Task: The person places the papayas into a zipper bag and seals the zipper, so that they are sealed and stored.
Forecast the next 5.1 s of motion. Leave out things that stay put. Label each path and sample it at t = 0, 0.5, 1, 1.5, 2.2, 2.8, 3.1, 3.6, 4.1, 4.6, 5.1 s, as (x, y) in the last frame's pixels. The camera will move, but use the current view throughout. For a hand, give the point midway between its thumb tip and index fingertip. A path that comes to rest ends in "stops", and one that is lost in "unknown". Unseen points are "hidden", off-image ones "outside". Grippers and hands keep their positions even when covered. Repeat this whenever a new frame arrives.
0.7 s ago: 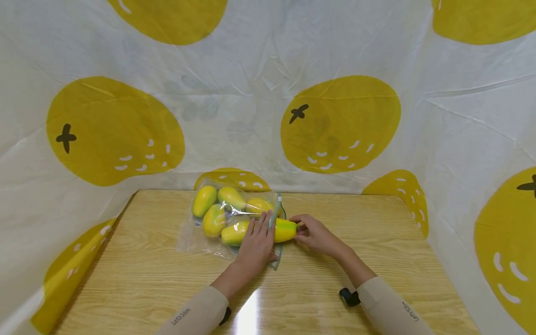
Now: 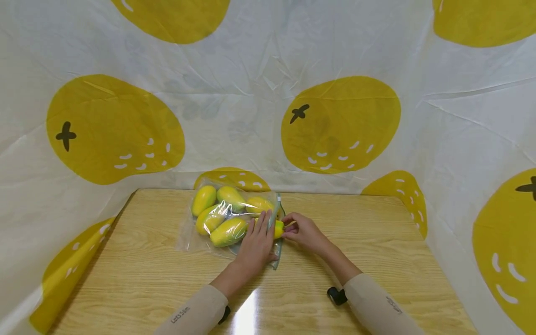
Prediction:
yellow-green papaya: (270, 230) (266, 228) (260, 226) (256, 223) (258, 229) stops
left hand: (281, 241) (281, 241) (281, 241) (281, 240) (280, 239) (280, 242) (280, 242) (282, 242) (288, 244) (269, 204) (278, 186)
right hand: (287, 230) (286, 229) (283, 228) (281, 224) (284, 221) (286, 202) (282, 201) (282, 202) (284, 199) stops

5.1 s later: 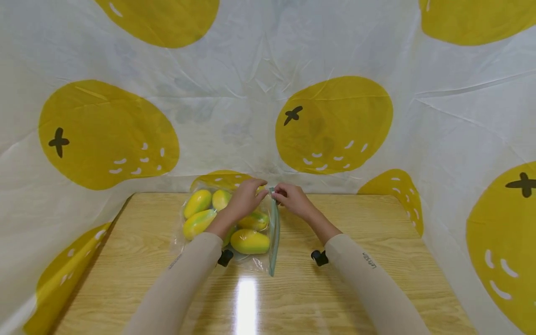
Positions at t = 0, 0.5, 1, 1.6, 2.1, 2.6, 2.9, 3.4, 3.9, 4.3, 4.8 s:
clear plastic zipper bag: (227, 227) (227, 227) (228, 228) (234, 226) (240, 226) (246, 226) (250, 226) stops
yellow-green papaya: (250, 242) (250, 242) (250, 242) (259, 242) (264, 242) (270, 244) (275, 244) stops
left hand: (273, 188) (275, 191) (276, 189) (275, 185) (277, 182) (279, 181) (283, 180) (284, 178) (285, 183) (278, 186) (247, 194)
right hand: (277, 197) (276, 196) (277, 196) (283, 208) (291, 222) (299, 235) (305, 244) (312, 263) (312, 254) (315, 223) (300, 211)

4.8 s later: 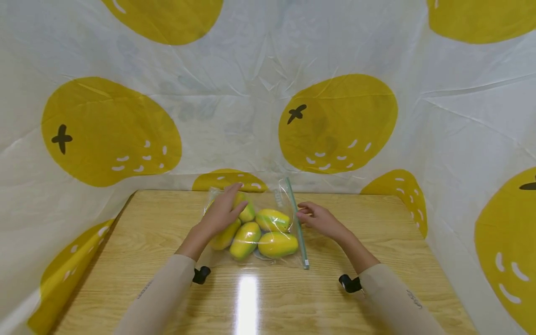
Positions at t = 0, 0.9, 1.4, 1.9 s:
clear plastic zipper bag: (253, 225) (252, 226) (256, 227) (267, 227)
yellow-green papaya: (278, 245) (278, 245) (283, 245) (294, 246)
left hand: (250, 193) (211, 207) (221, 210) (234, 210)

